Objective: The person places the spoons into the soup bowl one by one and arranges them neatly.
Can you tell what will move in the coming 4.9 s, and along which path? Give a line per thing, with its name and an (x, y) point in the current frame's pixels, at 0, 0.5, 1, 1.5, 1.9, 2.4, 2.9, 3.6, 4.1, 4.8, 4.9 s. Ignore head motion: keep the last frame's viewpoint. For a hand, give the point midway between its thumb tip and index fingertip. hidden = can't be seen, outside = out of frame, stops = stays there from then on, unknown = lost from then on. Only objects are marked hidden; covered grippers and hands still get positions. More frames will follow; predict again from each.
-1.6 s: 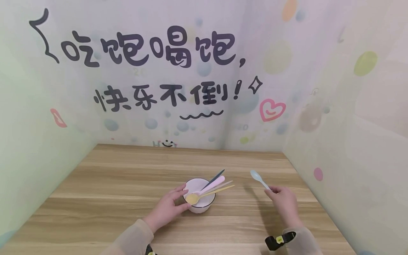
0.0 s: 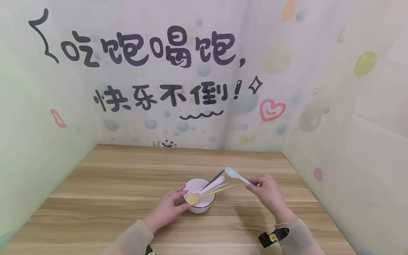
light blue plastic spoon: (239, 177) (230, 181) (220, 186) (215, 191) (212, 194) (208, 196) (206, 197) (204, 198) stops
right hand: (245, 184) (237, 188) (229, 191) (224, 195) (221, 196) (217, 198) (215, 199) (212, 199) stops

